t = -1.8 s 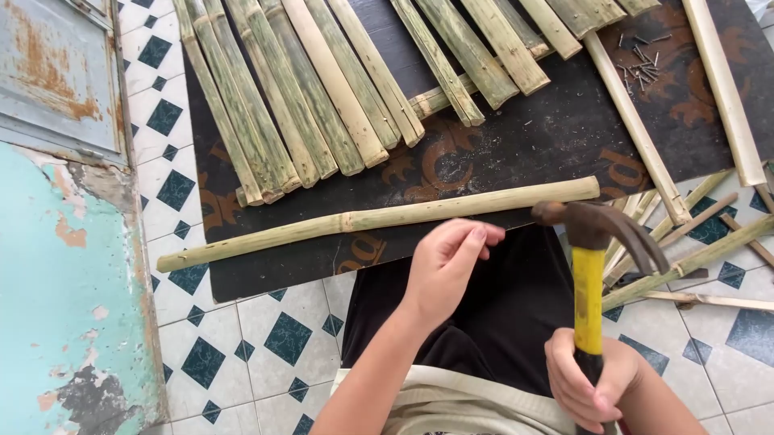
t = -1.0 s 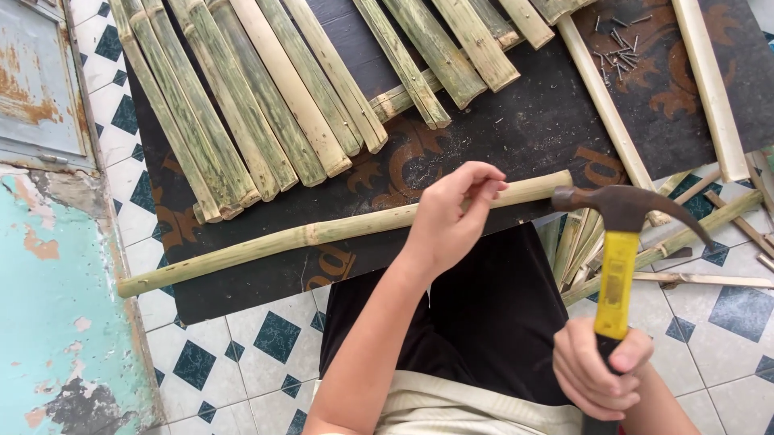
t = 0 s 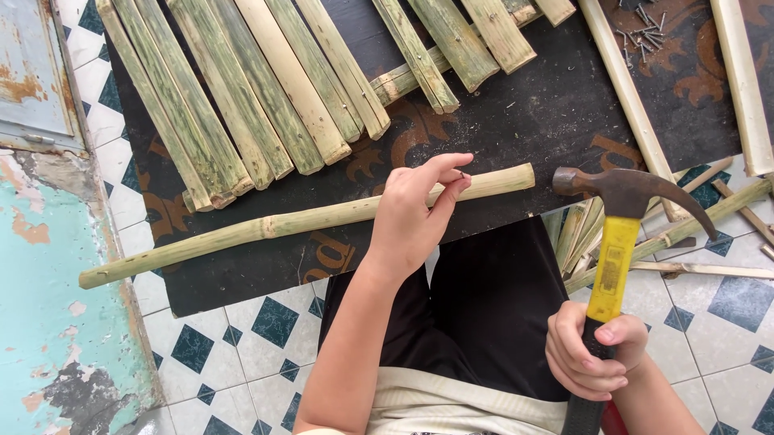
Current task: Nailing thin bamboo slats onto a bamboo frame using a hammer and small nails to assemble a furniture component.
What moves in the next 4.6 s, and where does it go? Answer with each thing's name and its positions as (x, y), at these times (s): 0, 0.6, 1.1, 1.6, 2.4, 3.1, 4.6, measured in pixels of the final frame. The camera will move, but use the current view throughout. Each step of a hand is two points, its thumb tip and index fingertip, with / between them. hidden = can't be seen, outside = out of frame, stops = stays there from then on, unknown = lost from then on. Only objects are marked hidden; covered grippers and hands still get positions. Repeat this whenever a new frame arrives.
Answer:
claw hammer with yellow and black handle: (607, 290) (590, 292) (586, 293) (582, 291) (598, 305) (577, 298) (579, 295)
long green bamboo slat: (308, 220) (304, 223) (301, 223) (301, 225) (294, 227) stops
left hand: (467, 186)/(470, 160) (465, 184)/(466, 181) (480, 184)/(482, 178) (479, 183)/(478, 183) (477, 191)/(478, 188) (477, 191)/(476, 189) (479, 190)/(473, 192)
right hand: (601, 337)/(599, 359) (575, 337)/(562, 356) (568, 337)/(555, 356) (558, 312)/(536, 311) (586, 339)/(589, 327) (560, 331)/(575, 295) (563, 329)/(583, 290)

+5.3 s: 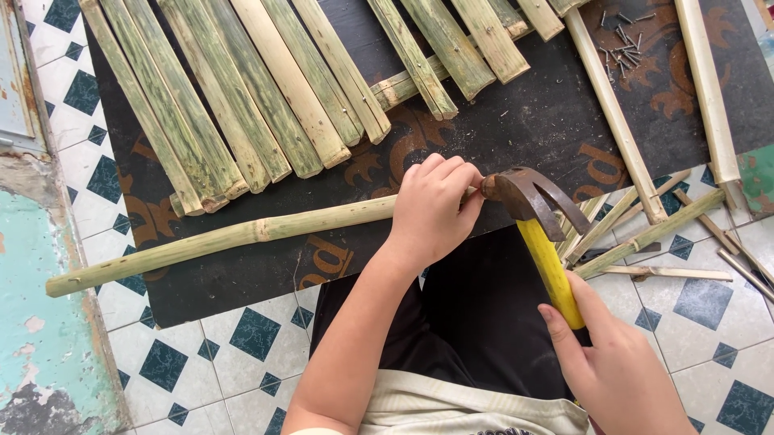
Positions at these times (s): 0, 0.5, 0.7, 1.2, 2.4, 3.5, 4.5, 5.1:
claw hammer with yellow and black handle: (559, 288) (559, 284) (562, 284) (565, 288) (550, 283) (583, 283) (553, 286) (557, 289)
long green bamboo slat: (290, 225) (290, 223) (292, 222) (290, 222) (275, 221) (282, 222) stops
right hand: (544, 320)/(564, 278) (548, 319)/(566, 276) (552, 318)/(567, 279) (558, 326)/(571, 285) (543, 320)/(562, 274) (572, 323)/(589, 278) (545, 327)/(567, 278) (550, 332)/(572, 279)

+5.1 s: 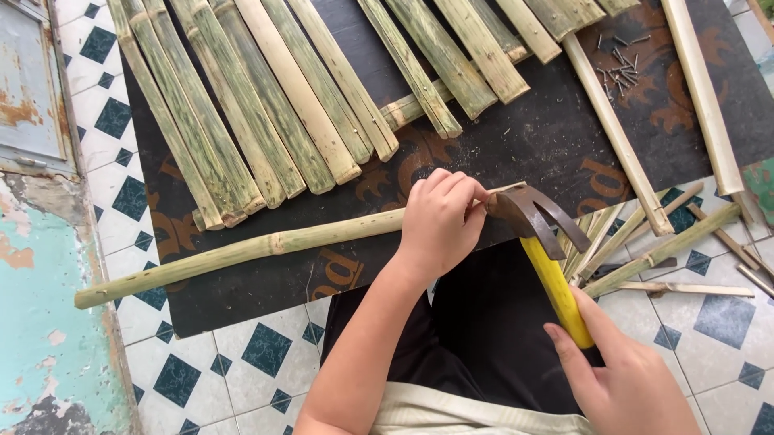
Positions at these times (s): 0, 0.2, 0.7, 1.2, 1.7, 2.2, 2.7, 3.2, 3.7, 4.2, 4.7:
claw hammer with yellow and black handle: (562, 302) (558, 301) (567, 299) (603, 298) (608, 298) (609, 299) (599, 298) (586, 297) (579, 293) (577, 291) (582, 295)
left hand: (479, 204)/(481, 203) (480, 206)/(482, 203) (481, 204)/(480, 203) (487, 202)/(483, 201) (486, 199)/(485, 197) (479, 197)/(486, 182) (481, 193)/(483, 193) stops
right hand: (557, 344)/(577, 292) (550, 340)/(572, 291) (558, 339)/(577, 292) (586, 331)/(605, 291) (588, 331)/(608, 290) (585, 334)/(609, 291) (580, 333)/(606, 290) (574, 333)/(595, 289) (568, 329)/(589, 288) (567, 329)/(584, 285) (571, 335)/(587, 296)

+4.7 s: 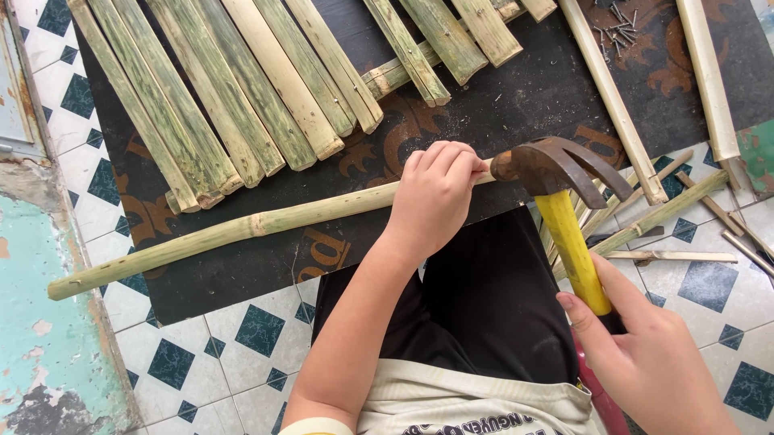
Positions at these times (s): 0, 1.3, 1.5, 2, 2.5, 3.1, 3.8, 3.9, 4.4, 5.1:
claw hammer with yellow and black handle: (582, 268) (565, 277) (564, 275) (559, 273) (614, 264) (605, 255) (601, 251) stops
long green bamboo slat: (288, 217) (290, 220) (292, 219) (294, 219) (302, 219) (312, 215) stops
right hand: (570, 311)/(586, 269) (557, 319)/(572, 265) (557, 316)/(567, 264) (552, 314)/(567, 258) (594, 294)/(611, 257) (591, 280)/(604, 245) (586, 275)/(601, 241) (585, 275)/(602, 241) (579, 271)/(599, 241) (580, 270)/(599, 242)

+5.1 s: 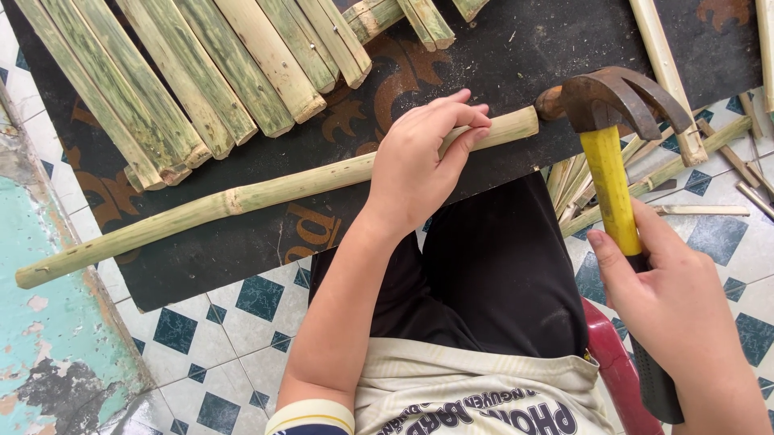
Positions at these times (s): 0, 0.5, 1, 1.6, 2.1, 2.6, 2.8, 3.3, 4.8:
claw hammer with yellow and black handle: (616, 217) (616, 216) (649, 247) (587, 249) (587, 250) (580, 247) (590, 252) (576, 254) (573, 253)
right hand: (594, 239)/(617, 205) (593, 241)/(616, 205) (623, 283)/(635, 235) (571, 283)/(585, 259) (572, 287)/(588, 259) (568, 289)/(576, 263) (574, 295)/(588, 255) (567, 299)/(578, 255) (564, 301)/(578, 249)

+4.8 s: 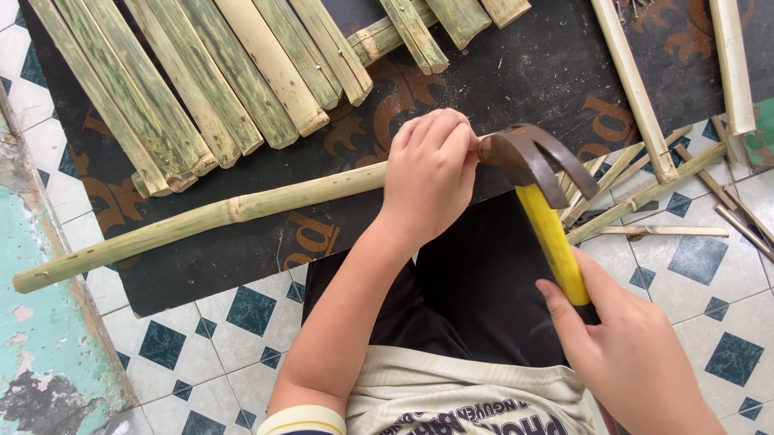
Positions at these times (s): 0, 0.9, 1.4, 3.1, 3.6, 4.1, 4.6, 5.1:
claw hammer with yellow and black handle: (561, 261) (589, 255) (574, 251) (572, 142) stops
long green bamboo slat: (276, 199) (275, 200) (274, 197) (253, 201) (240, 198) (252, 194) stops
left hand: (471, 149)/(470, 146) (476, 148)/(470, 149) (474, 150)/(475, 146) (477, 140)/(472, 141) (471, 135)/(464, 140) (449, 127)/(451, 119) (461, 132)/(463, 115) (466, 144)/(470, 137)
right hand: (553, 306)/(565, 258) (569, 293)/(590, 255) (556, 291)/(574, 250) (495, 282)/(490, 275) (468, 348)/(467, 362) (383, 362)/(413, 376) (378, 337)/(394, 363) (379, 338)/(394, 364)

